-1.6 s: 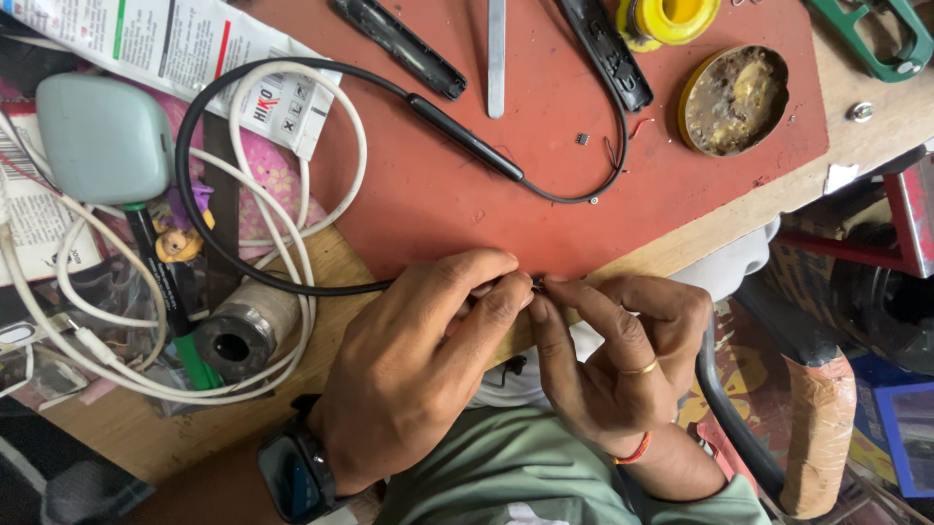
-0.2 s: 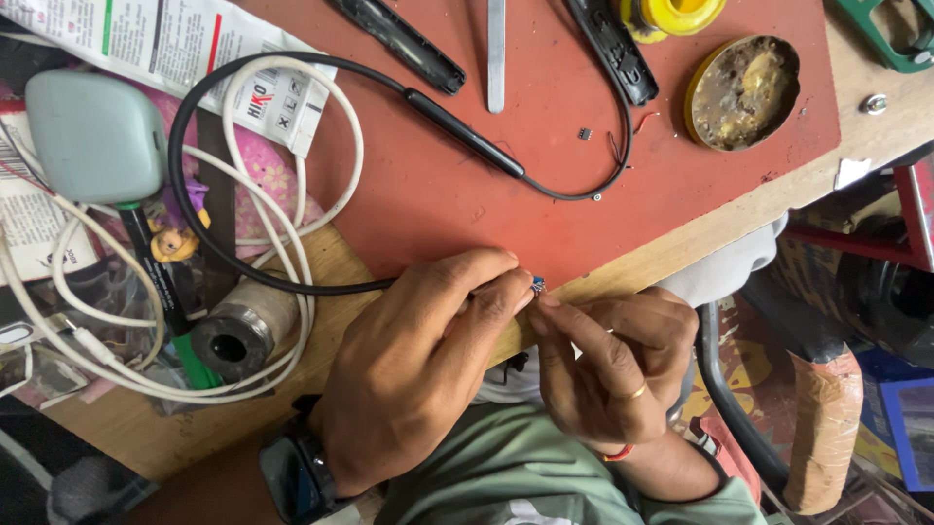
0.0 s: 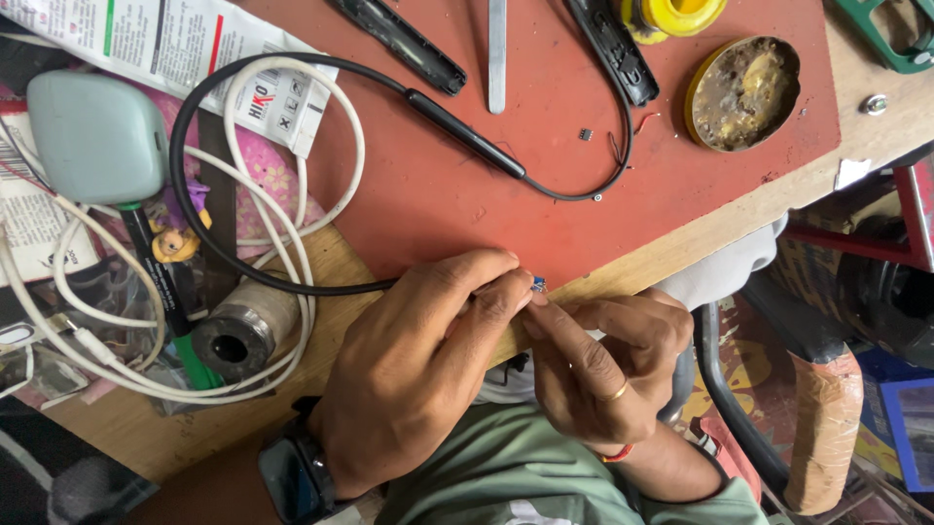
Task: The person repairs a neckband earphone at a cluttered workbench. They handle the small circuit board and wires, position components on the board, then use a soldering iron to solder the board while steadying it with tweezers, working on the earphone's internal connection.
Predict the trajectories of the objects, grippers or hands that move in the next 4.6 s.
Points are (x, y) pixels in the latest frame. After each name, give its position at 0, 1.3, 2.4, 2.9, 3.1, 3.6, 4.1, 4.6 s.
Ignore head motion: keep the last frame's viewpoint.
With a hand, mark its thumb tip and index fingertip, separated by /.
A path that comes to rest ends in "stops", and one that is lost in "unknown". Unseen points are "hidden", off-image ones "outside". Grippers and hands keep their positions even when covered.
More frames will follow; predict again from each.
yellow and orange soldering iron: hidden hidden hidden hidden hidden (917, 517) outside outside
left hand: (505, 308)/(521, 260) (508, 309)/(517, 269) (508, 307)/(522, 269) (523, 301)/(521, 267) stops
right hand: (534, 322)/(548, 304) (569, 304)/(581, 290) outside outside outside outside outside outside

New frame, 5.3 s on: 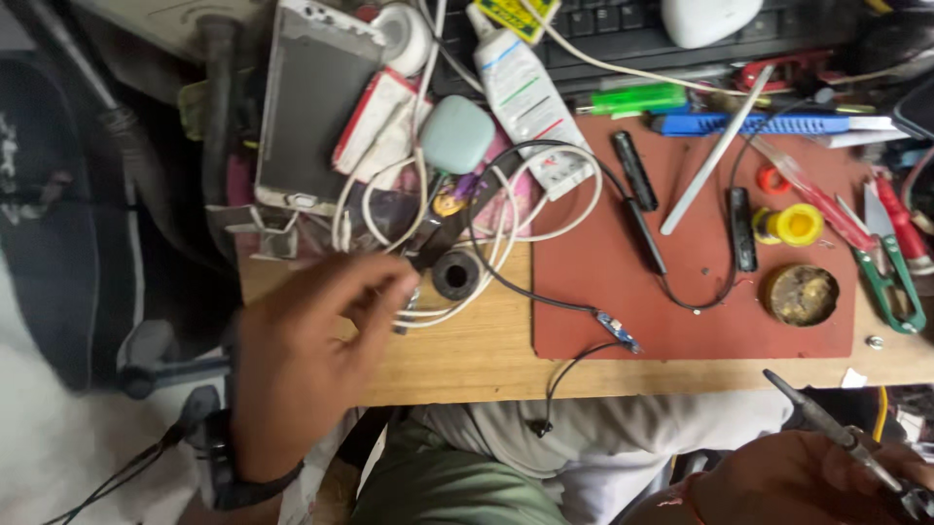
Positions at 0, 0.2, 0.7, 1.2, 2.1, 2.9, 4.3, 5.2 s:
yellow and orange soldering iron: (883, 474) (888, 458) (913, 508) (908, 508) (812, 479) (729, 388) (904, 443) (899, 437)
flat metal file: (455, 226) (455, 226) (441, 233) (413, 252) (631, 263) (629, 241) (501, 138) (521, 142)
left hand: (408, 274)/(400, 254) (402, 312)/(395, 298) (399, 289)/(381, 288) (349, 325)/(323, 283) (578, 290)/(569, 274) (592, 260)/(582, 249) (456, 153)/(448, 144) (469, 151)/(466, 139)
right hand: (898, 491)/(916, 472) (895, 492)/(918, 473) outside/(933, 504) outside/(923, 489) (811, 502)/(846, 471) (726, 388)/(738, 378) (921, 439)/(917, 440) (905, 419)/(903, 421)

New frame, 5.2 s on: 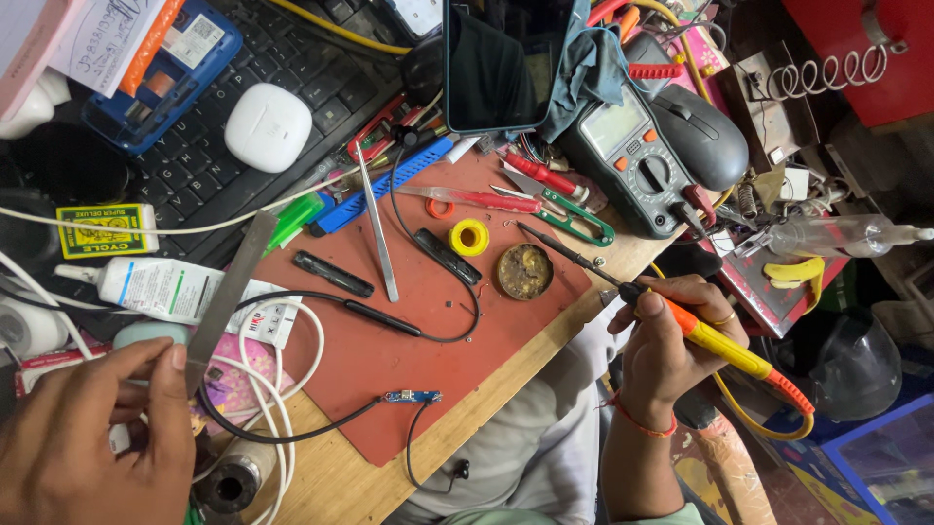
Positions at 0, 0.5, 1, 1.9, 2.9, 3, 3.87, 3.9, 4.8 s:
yellow and orange soldering iron: (661, 308) (660, 306) (678, 298) (672, 297) (687, 290) (686, 291) (645, 336) (642, 338) (603, 334)
left hand: (171, 356)/(162, 347) (194, 354)/(183, 348) (204, 351)/(193, 348) (211, 347)/(201, 341) (374, 438)/(378, 398) (382, 458)/(395, 406) (425, 431)/(422, 398) (424, 431)/(421, 398) (420, 424)/(419, 392)
right hand: (653, 294)/(658, 292) (647, 290)/(654, 288) (660, 281)/(665, 280) (650, 278)/(656, 278) (721, 279)/(692, 281) (716, 275)/(689, 286) (667, 355)/(641, 331) (666, 356)/(641, 329) (632, 324)/(637, 307)

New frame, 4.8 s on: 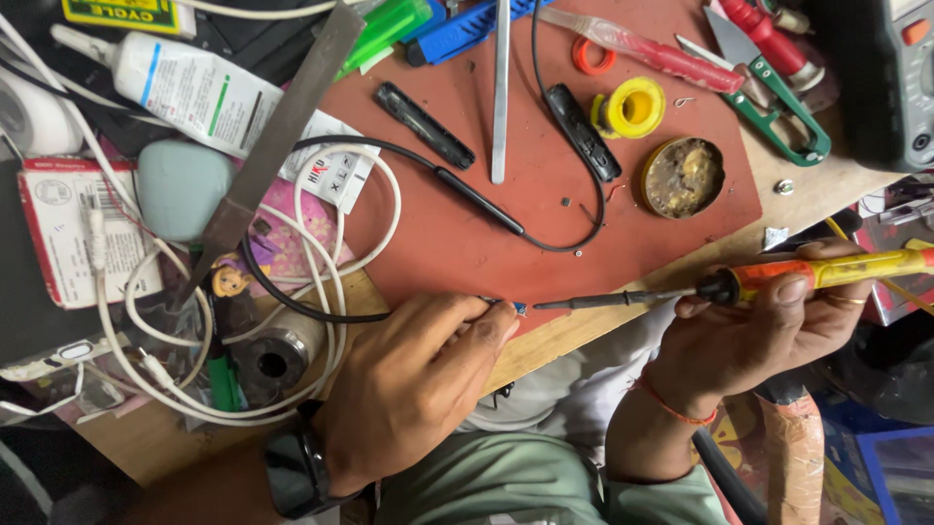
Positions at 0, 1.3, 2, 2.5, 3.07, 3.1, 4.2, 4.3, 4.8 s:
right hand: (805, 280)/(805, 258) (821, 267)/(805, 264) (826, 267)/(802, 285) (830, 268)/(812, 268) (822, 267)/(811, 276) (821, 267)/(809, 276) (821, 273)/(832, 246) (820, 271)/(826, 250) (821, 265)/(806, 268)

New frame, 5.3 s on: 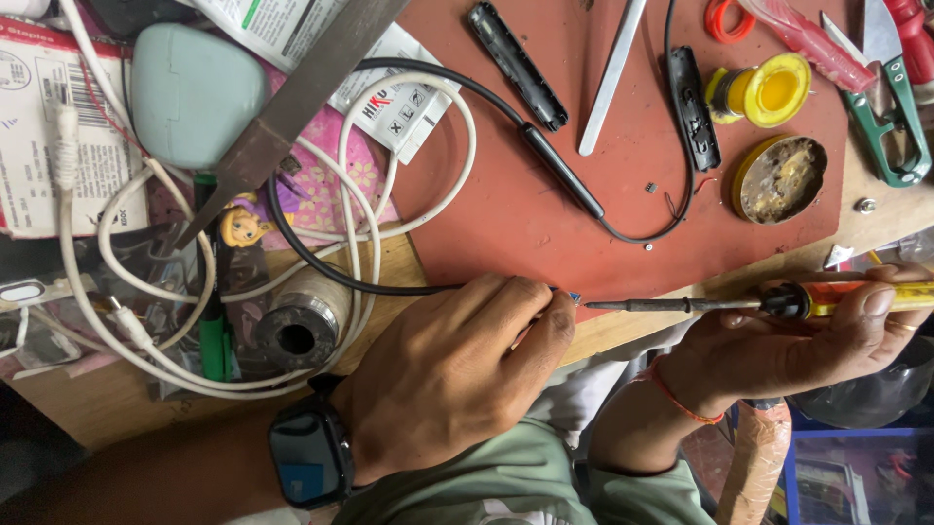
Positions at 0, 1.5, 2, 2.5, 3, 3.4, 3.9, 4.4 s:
neckband earphone's small blue circuit board: (572, 296) (517, 267) (517, 267) (517, 267) (534, 275) (541, 280) (558, 289) (565, 292)
yellow and orange soldering iron: (792, 300) (775, 278) (771, 277) (775, 278) (782, 279) (791, 289) (799, 294) (799, 293)
right hand: (882, 296)/(866, 279) (840, 268)/(850, 262) (835, 267)/(843, 261) (839, 270)/(850, 260) (851, 274)/(855, 267) (869, 285)/(855, 269) (887, 292)/(891, 266) (889, 295)/(876, 268)

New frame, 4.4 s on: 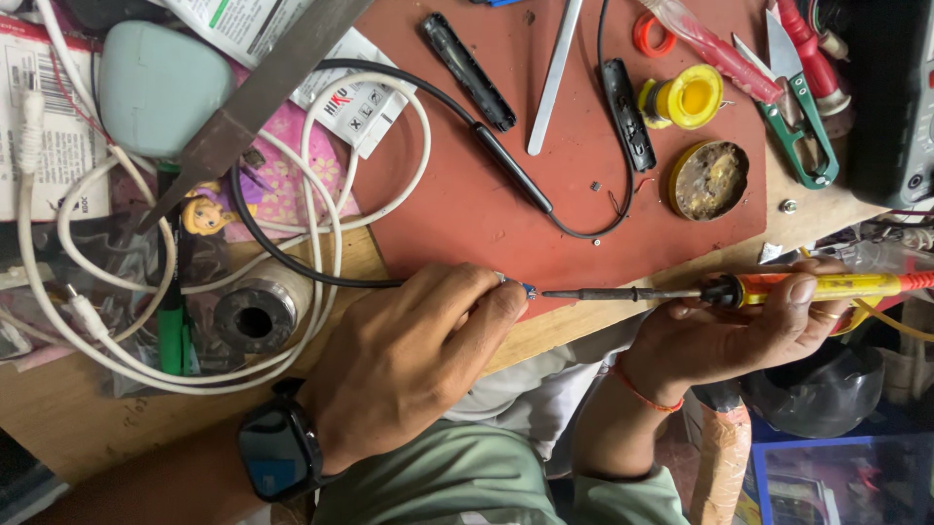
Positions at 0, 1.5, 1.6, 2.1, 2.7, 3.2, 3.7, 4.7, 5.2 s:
neckband earphone's small blue circuit board: (525, 290) (531, 287) (531, 288) (532, 289) (533, 287) (533, 287) (534, 287) (522, 288) (495, 289)
yellow and orange soldering iron: (737, 290) (741, 290) (740, 290) (743, 289) (745, 289) (746, 290) (747, 288) (753, 293) (740, 309)
right hand: (811, 287)/(801, 266) (816, 284)/(801, 273) (817, 284)/(800, 272) (817, 280)/(800, 272) (817, 281)/(809, 266) (819, 282)/(806, 269) (818, 283)/(808, 272) (815, 307)/(828, 270) (806, 328)/(829, 282)

